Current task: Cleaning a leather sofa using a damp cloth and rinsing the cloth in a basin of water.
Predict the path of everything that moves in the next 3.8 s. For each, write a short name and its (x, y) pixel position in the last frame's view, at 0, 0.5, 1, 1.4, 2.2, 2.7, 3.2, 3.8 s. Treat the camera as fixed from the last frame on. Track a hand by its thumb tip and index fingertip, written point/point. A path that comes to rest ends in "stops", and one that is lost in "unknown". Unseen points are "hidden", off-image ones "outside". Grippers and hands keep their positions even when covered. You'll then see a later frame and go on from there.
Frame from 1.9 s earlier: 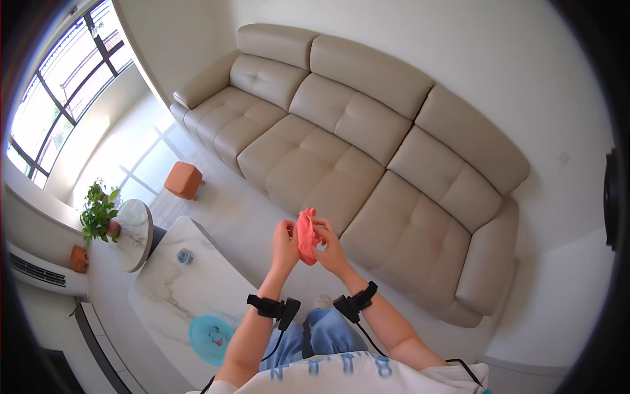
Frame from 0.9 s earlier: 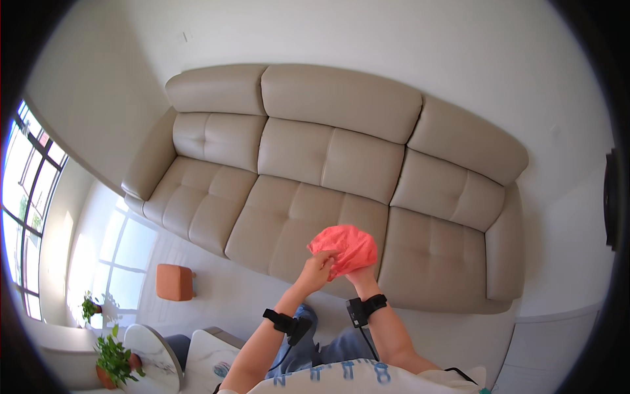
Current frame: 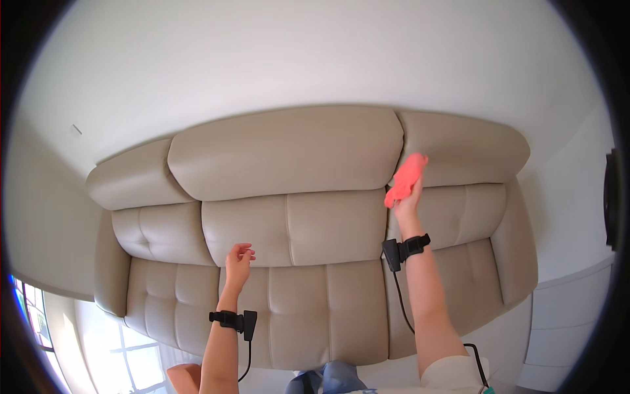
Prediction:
coral pink cloth: (407, 178) (389, 129) (380, 124) (304, 128) (210, 150) (211, 162) (211, 180) (305, 179)
left hand: (249, 249)/(250, 243) (214, 141)/(204, 134) (224, 140)/(209, 133) (212, 147)/(195, 139) (262, 303)/(229, 303) (263, 302)/(229, 305) unknown
right hand: (421, 167)/(409, 157) (373, 115)/(392, 109) (359, 115)/(371, 105) (287, 129)/(297, 111) (207, 163)/(194, 144) (219, 179)/(199, 172) (219, 194)/(198, 193) (297, 190)/(299, 182)

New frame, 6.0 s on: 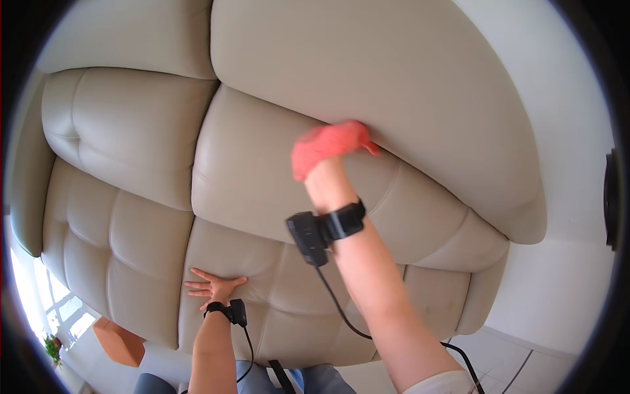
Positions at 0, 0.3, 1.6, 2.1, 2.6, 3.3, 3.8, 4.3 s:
coral pink cloth: (330, 145) (265, 157) (260, 173) (240, 125) (274, 219) (305, 234) (378, 190) (367, 228)
left hand: (247, 273)/(193, 268) (249, 275)/(192, 269) (227, 263)/(197, 266) (225, 264)/(201, 266) unknown
right hand: (336, 175)/(346, 158) (290, 138)/(280, 135) (235, 189)/(239, 171) (211, 121)/(219, 95) (264, 226)/(249, 219) (301, 242)/(288, 232) (360, 192)/(384, 170) (345, 229)/(369, 211)

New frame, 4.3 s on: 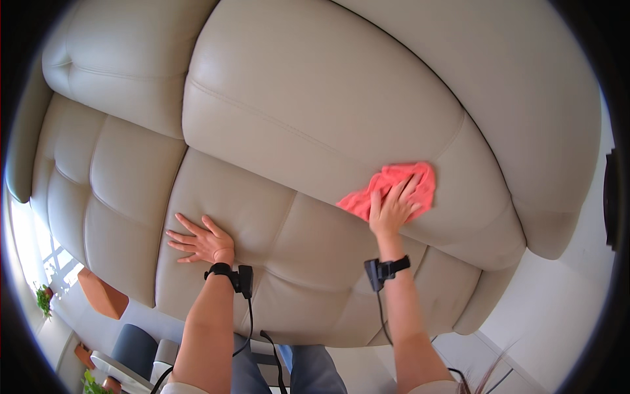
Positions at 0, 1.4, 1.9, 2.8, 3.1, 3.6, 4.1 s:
coral pink cloth: (394, 191) (449, 241) (399, 239) (413, 178) (473, 232) (359, 181) (316, 160)
right hand: (367, 187)/(399, 171) (463, 237)/(462, 228) (428, 229)/(415, 211) (393, 180)/(417, 169) (483, 222)/(484, 217) (328, 186)/(350, 166) (296, 170)/(299, 156)

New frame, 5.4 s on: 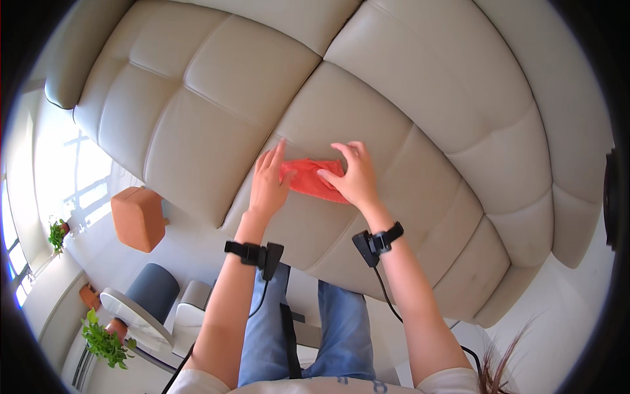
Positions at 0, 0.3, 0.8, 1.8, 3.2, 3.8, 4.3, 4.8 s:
coral pink cloth: (315, 180) (316, 179) (337, 183) (339, 104) (355, 204) (396, 147) (456, 217) (411, 235)
left hand: (283, 170)/(282, 142) (296, 185)/(303, 178) (295, 204)/(303, 201) (229, 154)/(190, 142) (217, 151)/(181, 140) (211, 149)/(177, 138) (289, 167)/(275, 139) (355, 208)/(347, 182)
right hand: (334, 162)/(334, 156) (330, 182)/(334, 176) (376, 220)/(380, 217) (321, 90)/(337, 71) (342, 199)/(365, 184) (391, 133)/(407, 122) (454, 203)/(465, 200) (403, 227)/(420, 215)

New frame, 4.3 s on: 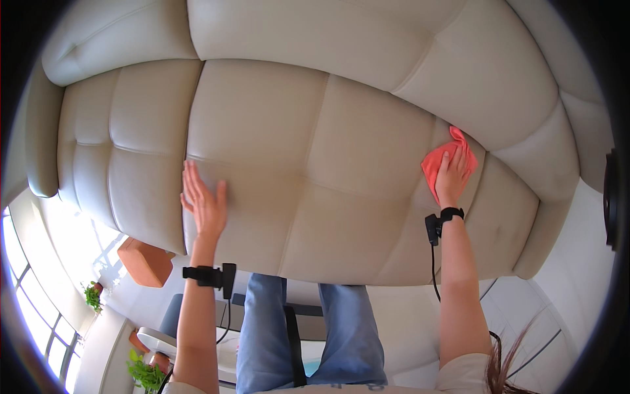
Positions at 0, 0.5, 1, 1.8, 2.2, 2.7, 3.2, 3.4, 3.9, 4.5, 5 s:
coral pink cloth: (450, 165) (392, 206) (419, 166) (458, 164) (406, 262) (417, 184) (328, 244) (309, 183) (289, 245) (217, 181) (259, 246)
left hand: (218, 180)/(191, 161) (305, 198)/(282, 173) (298, 195)/(275, 171) (295, 192)/(276, 168) (302, 188)/(283, 165) (281, 222)/(265, 208) (237, 251)/(219, 243) (232, 259)/(215, 253) (214, 279)/(198, 277) (219, 293)/(206, 294) (248, 314)/(239, 315)
right hand: (441, 149)/(456, 141) (379, 199)/(399, 179) (402, 170)/(419, 148) (449, 158)/(460, 142) (386, 267)/(396, 249) (400, 181)/(415, 159) (312, 251)/(310, 231) (288, 185)/(290, 156) (280, 253)/(275, 229) (205, 191)/(190, 167) (265, 253)/(249, 254)

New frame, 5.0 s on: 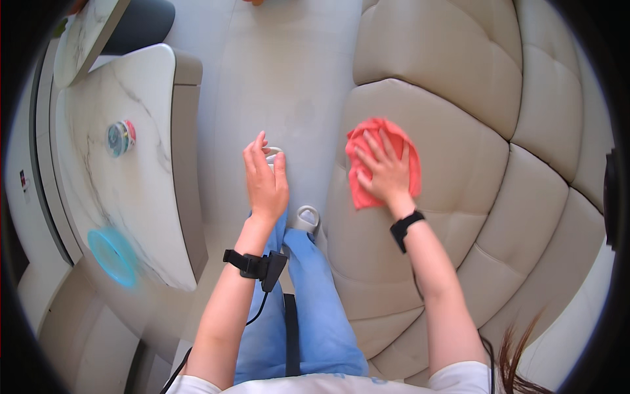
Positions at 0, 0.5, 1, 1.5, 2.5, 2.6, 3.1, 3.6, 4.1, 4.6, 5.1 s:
coral pink cloth: (384, 163) (390, 128) (346, 271) (377, 227) (340, 297) (343, 297) (368, 191) (365, 250) (397, 143) (425, 212) (391, 131)
left hand: (284, 152)/(267, 130) (253, 191)/(242, 173) (241, 206)/(231, 187) (240, 219)/(231, 201) (261, 223)/(254, 204) (264, 222)/(258, 203) (268, 203)/(264, 191) (268, 205)/(263, 194) (272, 208)/(267, 197) (307, 193)/(301, 181) (264, 196)/(257, 186)
right hand: (366, 165)/(363, 144) (369, 139)/(368, 118) (334, 275)/(330, 260) (354, 226)/(358, 212) (327, 292)/(332, 285) (327, 293)/(330, 286) (350, 196)/(353, 176) (355, 249)/(358, 234) (382, 154)/(387, 132) (418, 205)/(417, 192) (374, 144)/(381, 124)

